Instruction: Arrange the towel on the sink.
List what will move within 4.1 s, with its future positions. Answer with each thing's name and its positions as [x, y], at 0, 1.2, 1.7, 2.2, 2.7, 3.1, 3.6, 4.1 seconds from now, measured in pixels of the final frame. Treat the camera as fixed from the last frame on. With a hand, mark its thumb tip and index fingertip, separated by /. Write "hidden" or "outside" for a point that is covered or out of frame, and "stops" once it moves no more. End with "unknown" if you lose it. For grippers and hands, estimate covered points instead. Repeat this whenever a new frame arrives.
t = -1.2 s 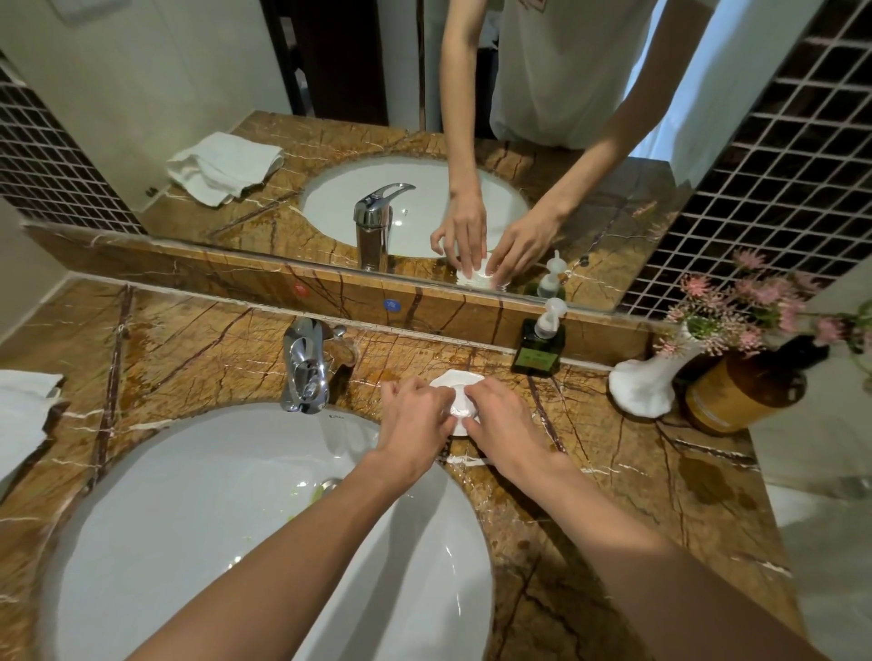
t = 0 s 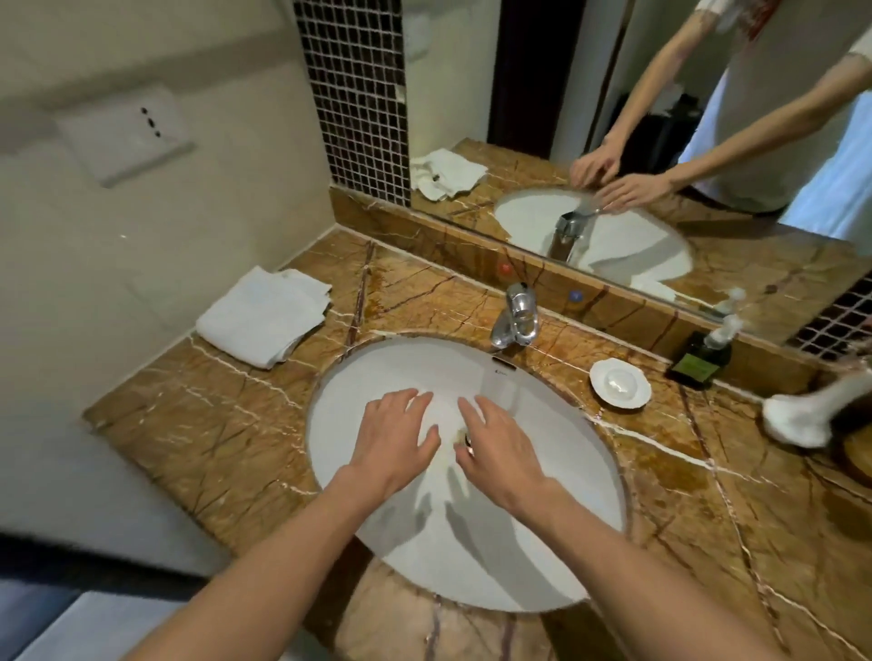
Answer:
white folded towel: [264, 315] [293, 335] [314, 359] [321, 390] [309, 388] stops
left hand: [435, 423]/[428, 389] [250, 329]/[238, 301] [250, 299]/[246, 279] [266, 299]/[269, 270] [252, 312]/[272, 310] [256, 308]/[264, 291] [241, 309]/[268, 299] [263, 284]/[251, 271]
right hand: [456, 438]/[461, 394] [283, 323]/[294, 297] [273, 298]/[290, 277] [293, 314]/[297, 306] [295, 310]/[272, 295] [264, 309]/[276, 306] [276, 302]/[251, 291] [287, 302]/[295, 305]

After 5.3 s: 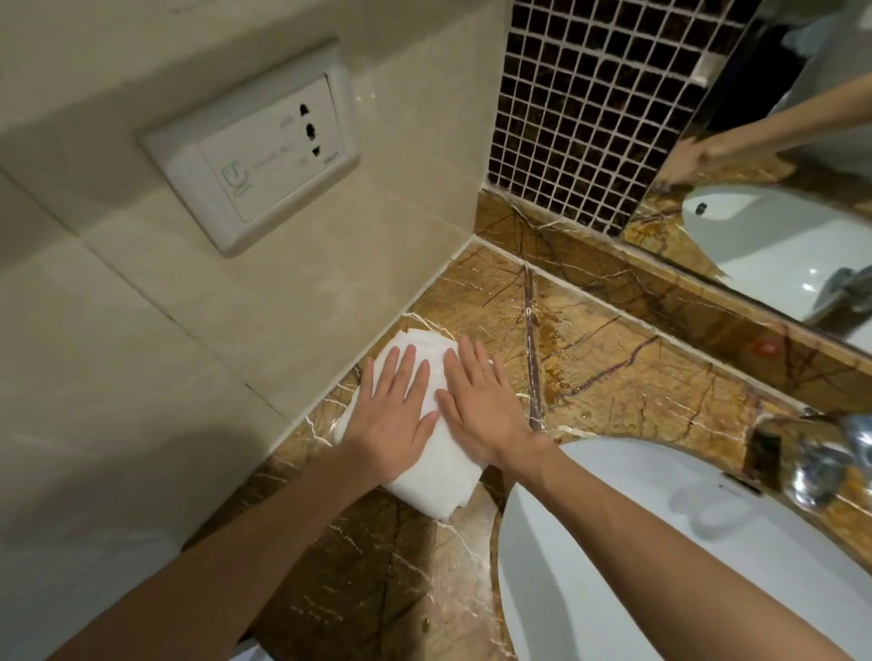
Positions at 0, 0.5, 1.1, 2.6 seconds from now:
white folded towel: [422, 423] [432, 418] [431, 415] [408, 399]
left hand: [433, 407]/[419, 360] [416, 428]/[397, 387] [383, 393]/[368, 363] [410, 418]/[417, 365]
right hand: [439, 386]/[450, 345] [472, 405]/[490, 394] [484, 367]/[487, 374] [419, 412]/[439, 364]

